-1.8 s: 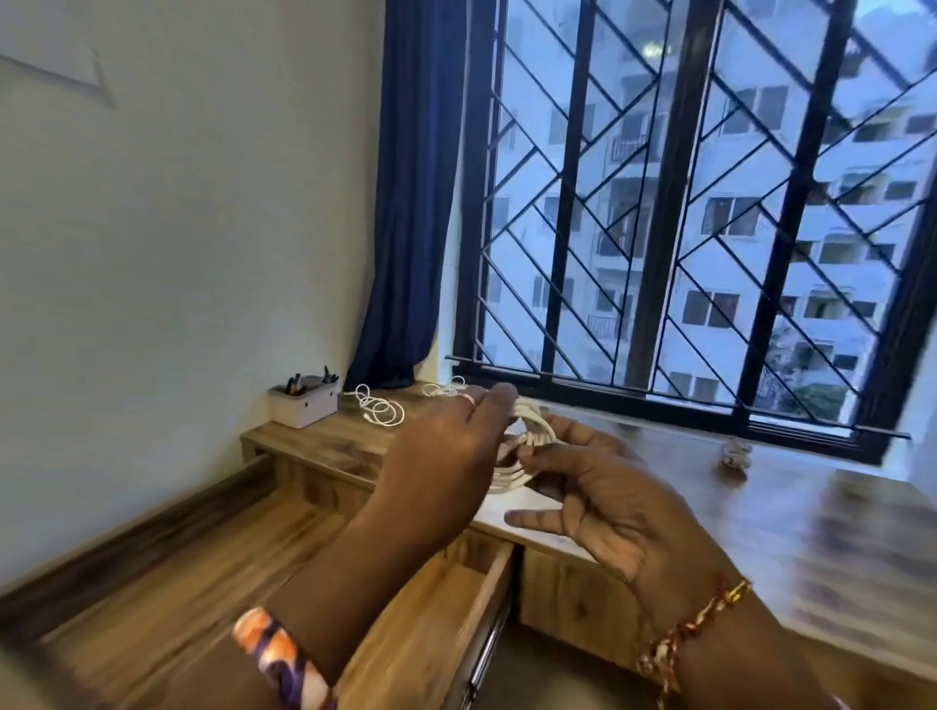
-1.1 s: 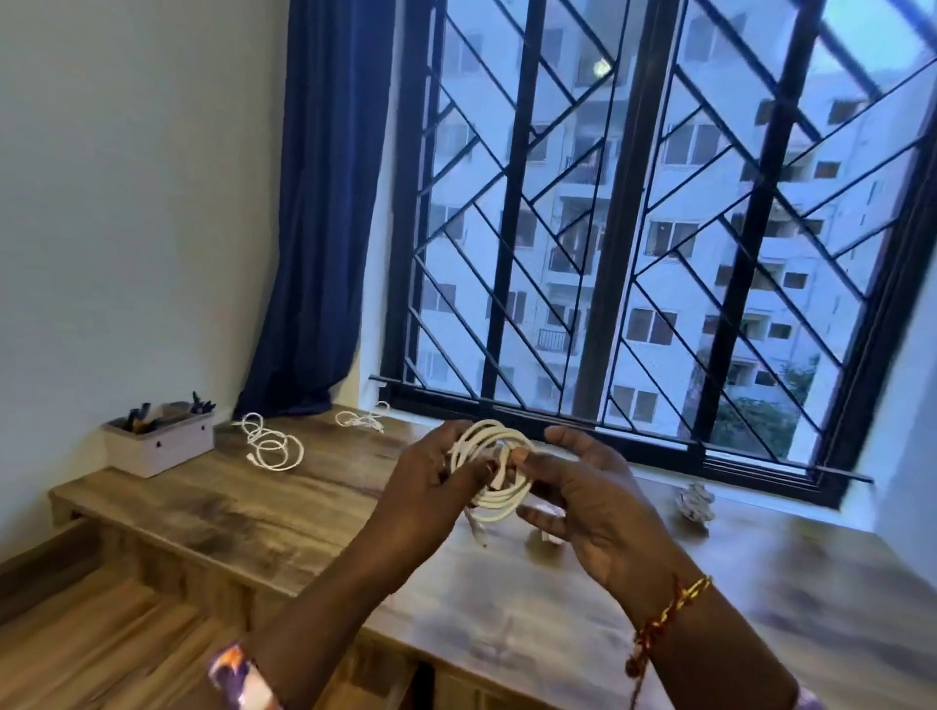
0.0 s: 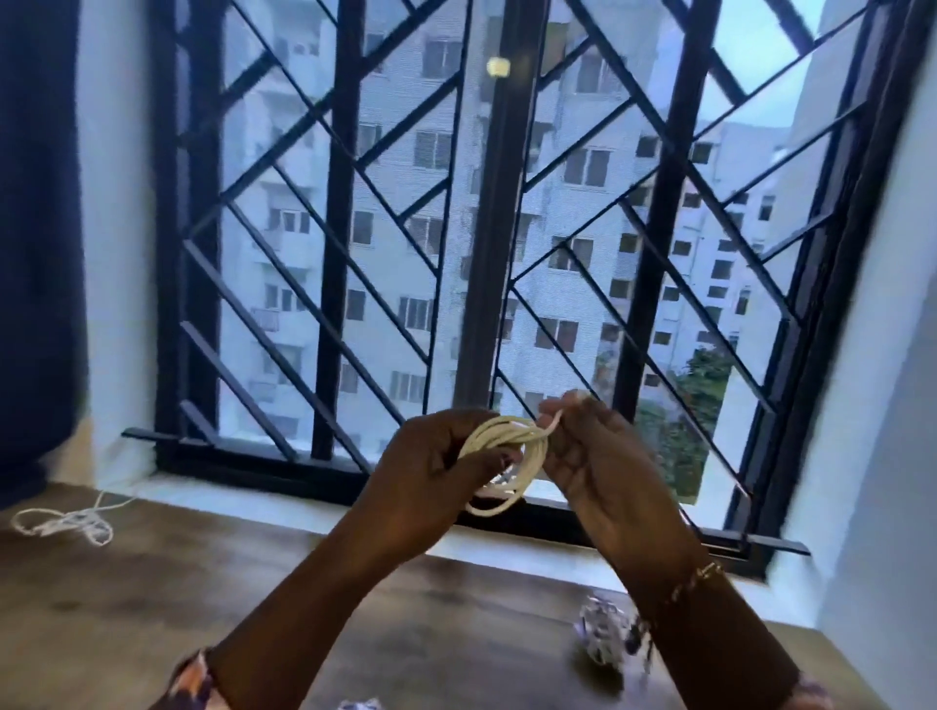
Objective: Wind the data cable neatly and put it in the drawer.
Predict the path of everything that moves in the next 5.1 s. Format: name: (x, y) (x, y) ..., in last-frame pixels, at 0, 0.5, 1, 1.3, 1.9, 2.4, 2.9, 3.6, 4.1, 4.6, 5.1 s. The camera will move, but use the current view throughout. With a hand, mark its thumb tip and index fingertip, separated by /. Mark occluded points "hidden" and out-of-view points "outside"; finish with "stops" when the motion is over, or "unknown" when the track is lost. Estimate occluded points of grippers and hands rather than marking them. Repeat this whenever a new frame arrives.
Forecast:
white data cable: (502, 464) (313, 501) hidden hidden hidden hidden hidden hidden outside stops
left hand: (507, 447)/(536, 439) (323, 442)/(371, 438) unknown
right hand: (563, 398)/(561, 391) (316, 493)/(292, 517) unknown

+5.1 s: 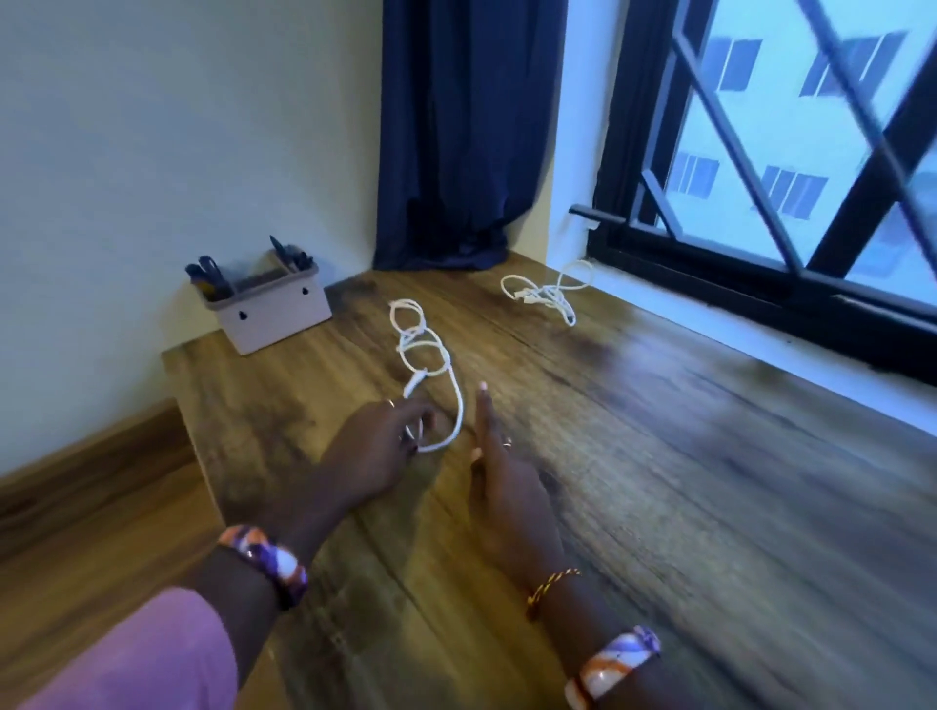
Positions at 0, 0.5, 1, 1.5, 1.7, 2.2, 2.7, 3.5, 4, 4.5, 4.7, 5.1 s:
white data cable: (427, 369) (443, 651) hidden hidden hidden hidden hidden hidden hidden hidden hidden hidden
left hand: (411, 443)/(432, 423) outside unknown
right hand: (481, 466)/(495, 380) outside unknown

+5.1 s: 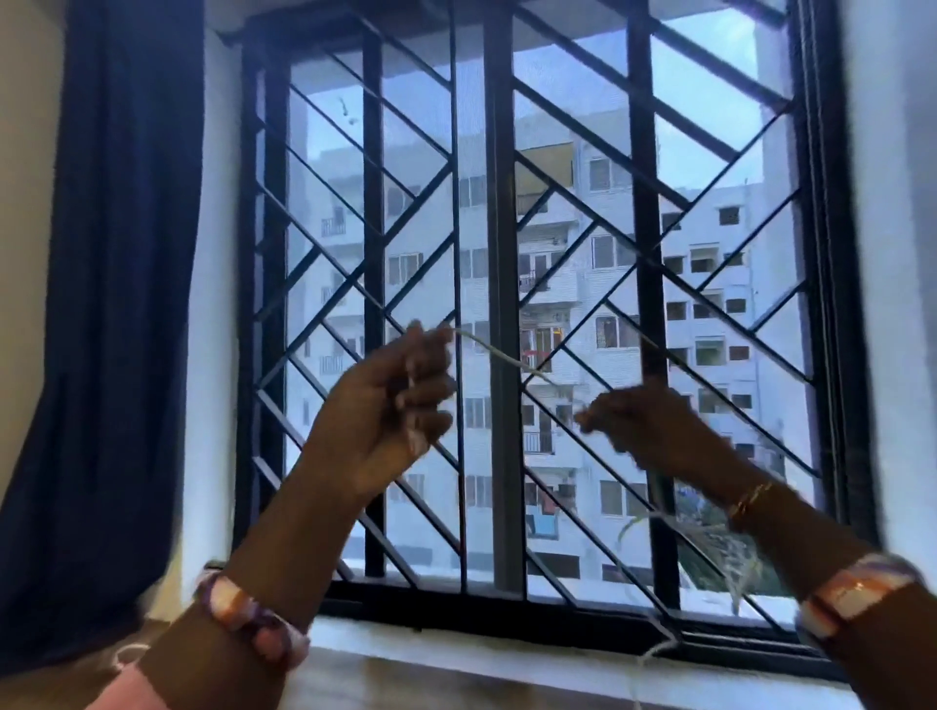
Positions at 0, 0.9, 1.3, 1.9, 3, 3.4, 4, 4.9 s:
white data cable: (586, 417) (484, 534) (107, 603) hidden hidden hidden hidden (115, 492)
left hand: (440, 332)/(445, 354) (265, 576)/(198, 611) unknown
right hand: (570, 413)/(583, 441) (622, 551)/(607, 565) (580, 705)/(524, 690) outside unknown

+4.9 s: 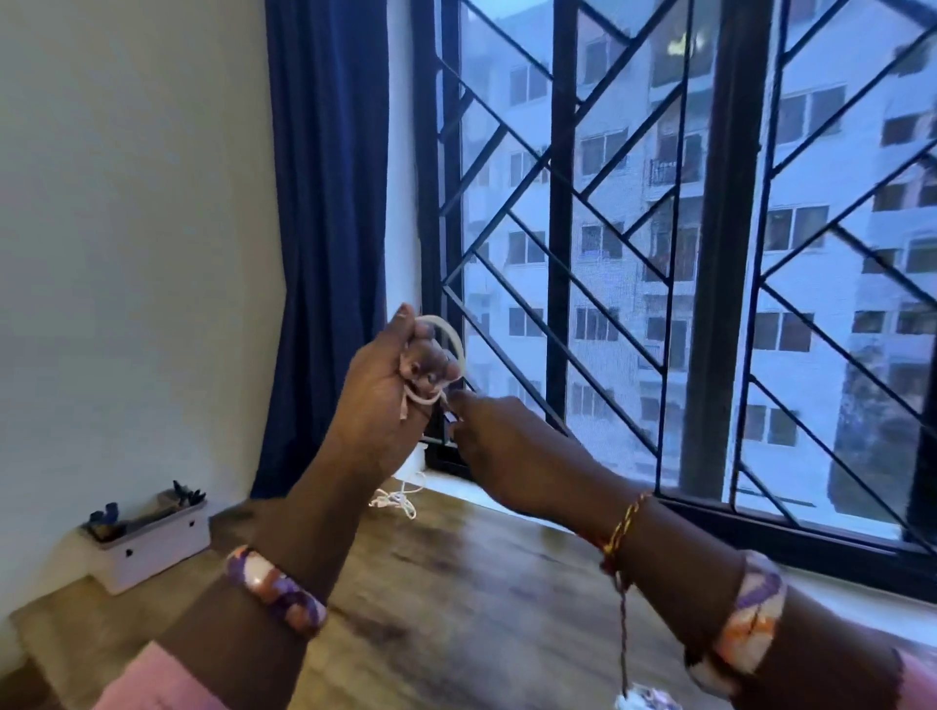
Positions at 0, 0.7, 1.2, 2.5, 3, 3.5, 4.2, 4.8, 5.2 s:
white data cable: (433, 360) (480, 397) (407, 477) (613, 359) (568, 368) (497, 522) hidden outside outside
left hand: (416, 303)/(439, 343) (525, 319)/(522, 380) (431, 393)/(434, 453) (619, 286)/(618, 335) (535, 325)/(552, 275) (434, 418)/(416, 400) unknown
right hand: (457, 424)/(449, 424) (466, 410)/(461, 400) (416, 419)/(421, 299) (609, 288)/(634, 304) (570, 283)/(563, 321) (471, 513)/(429, 501) unknown

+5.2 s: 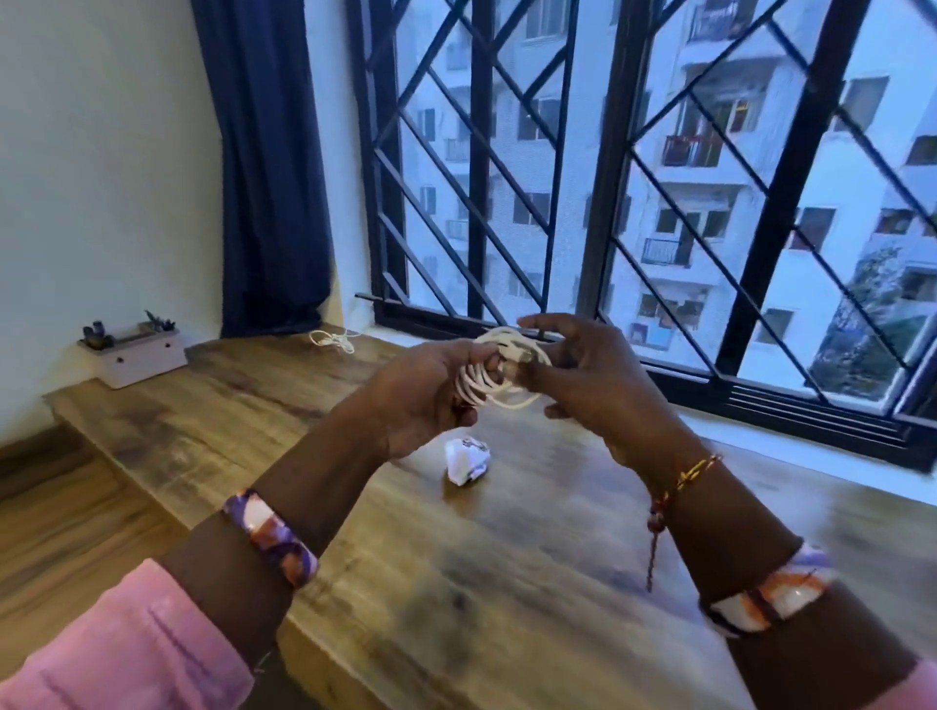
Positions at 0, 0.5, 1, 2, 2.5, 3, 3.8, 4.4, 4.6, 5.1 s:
white data cable: (502, 369) (424, 359) (256, 352) (145, 576) (153, 578) stops
white data cable: (334, 340) (334, 340) (334, 340) (334, 340) (334, 340) (334, 340) (314, 395) (182, 483) (148, 459) (227, 415)
left hand: (495, 352)/(513, 362) (423, 347)/(432, 374) (283, 344)/(289, 359) (168, 583)/(160, 601) (124, 487)/(112, 469) (319, 389)/(318, 374) (323, 440)/(318, 417) (183, 435)/(206, 466) (172, 439)/(181, 422) (230, 425)/(209, 369)
right hand: (501, 368)/(502, 326) (432, 308)/(420, 325) (278, 298)/(279, 322) (240, 479)/(236, 481) (238, 478)/(233, 481) (350, 396)/(355, 380) (325, 400)/(327, 388) (227, 472)/(205, 453) (207, 432)/(174, 414) (410, 382)/(383, 362)

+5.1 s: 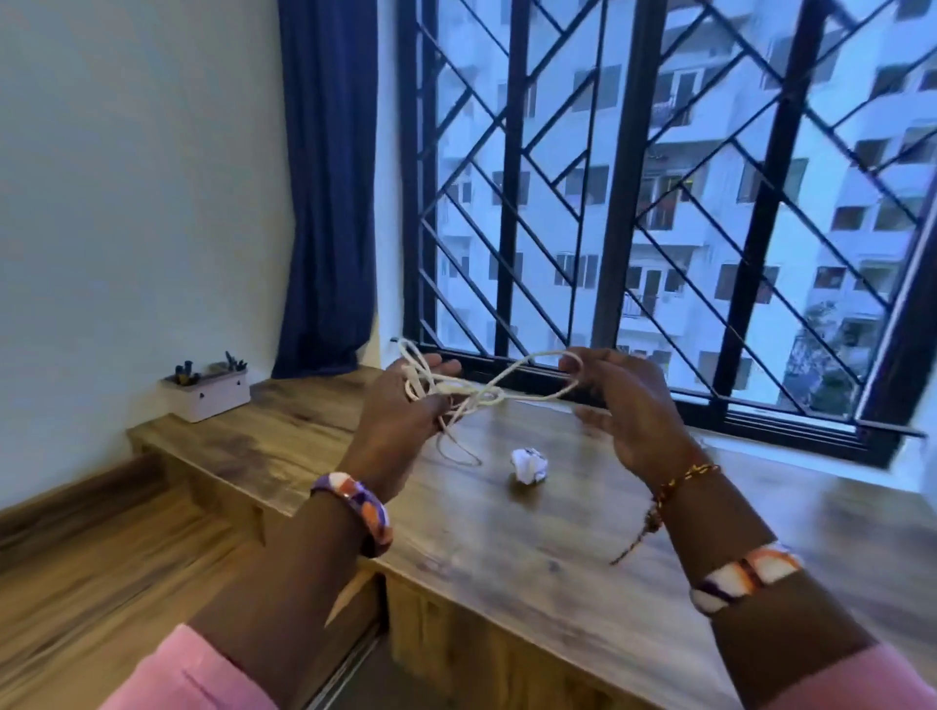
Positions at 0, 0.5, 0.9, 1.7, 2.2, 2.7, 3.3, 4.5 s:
white data cable: (461, 392) (587, 437) (588, 397) (465, 330) (454, 272) (439, 264) (378, 315) (514, 380)
left hand: (448, 404)/(448, 363) (593, 426)/(590, 417) (585, 388)/(590, 381) (434, 295)/(439, 294) (444, 274)/(442, 276) (421, 274)/(416, 277) (351, 254)/(358, 245) (505, 289)/(509, 326)
right hand: (572, 370)/(558, 357) (612, 432)/(614, 446) (605, 396)/(615, 408) (480, 321)/(465, 317) (497, 210)/(490, 222) (480, 212)/(479, 223) (422, 341)/(437, 328) (530, 433)/(514, 329)

